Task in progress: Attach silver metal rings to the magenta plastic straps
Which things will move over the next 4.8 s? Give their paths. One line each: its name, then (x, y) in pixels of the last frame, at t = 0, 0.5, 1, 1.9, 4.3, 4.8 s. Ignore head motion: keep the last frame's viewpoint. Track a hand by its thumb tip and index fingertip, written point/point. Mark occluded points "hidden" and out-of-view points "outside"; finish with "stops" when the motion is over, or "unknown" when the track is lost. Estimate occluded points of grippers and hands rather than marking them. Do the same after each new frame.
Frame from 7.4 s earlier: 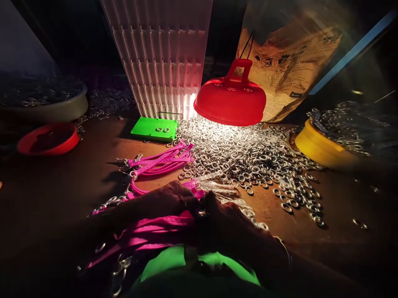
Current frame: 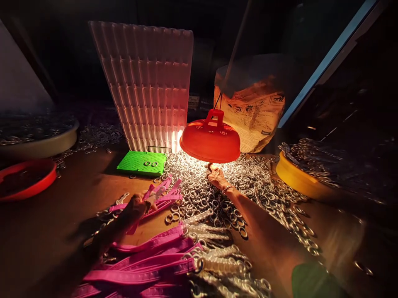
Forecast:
magenta strap with metal hook: hidden hidden (115, 250) (115, 257) (119, 255) (115, 292)
silver metal ring: (210, 168) (202, 170) (193, 187) (178, 207) (178, 206) (184, 238)
right hand: (209, 173)/(205, 169) (203, 177)/(200, 175) (193, 190)/(193, 196) (182, 213)/(176, 215) (180, 206)/(183, 208) (184, 253)/(182, 234)

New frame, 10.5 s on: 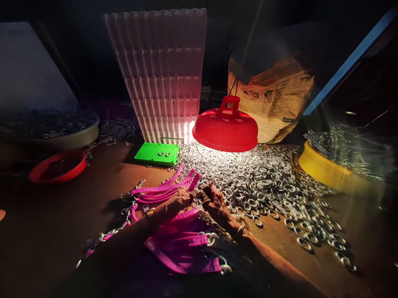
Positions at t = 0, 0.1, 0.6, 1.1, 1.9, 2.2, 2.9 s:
magenta strap with metal hook: (140, 219) (144, 219) (144, 214) (148, 222) (153, 218) (153, 221) (163, 216)
silver metal ring: hidden hidden (217, 170) (207, 183) (215, 185) (216, 185) (210, 185)
right hand: (200, 193)/(204, 196) (201, 193)/(201, 194) (221, 162)/(219, 164) (206, 190)/(206, 186) (215, 184)/(210, 182) (218, 187)/(216, 188) (209, 189)/(210, 186)

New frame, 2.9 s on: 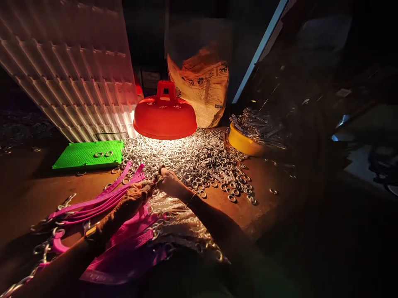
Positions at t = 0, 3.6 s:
magenta strap with metal hook: (99, 232) (87, 240)
silver metal ring: (158, 177) (142, 196)
left hand: (153, 186)/(148, 193) (147, 200)/(146, 204)
right hand: (157, 182)/(158, 179) (140, 196)/(142, 197)

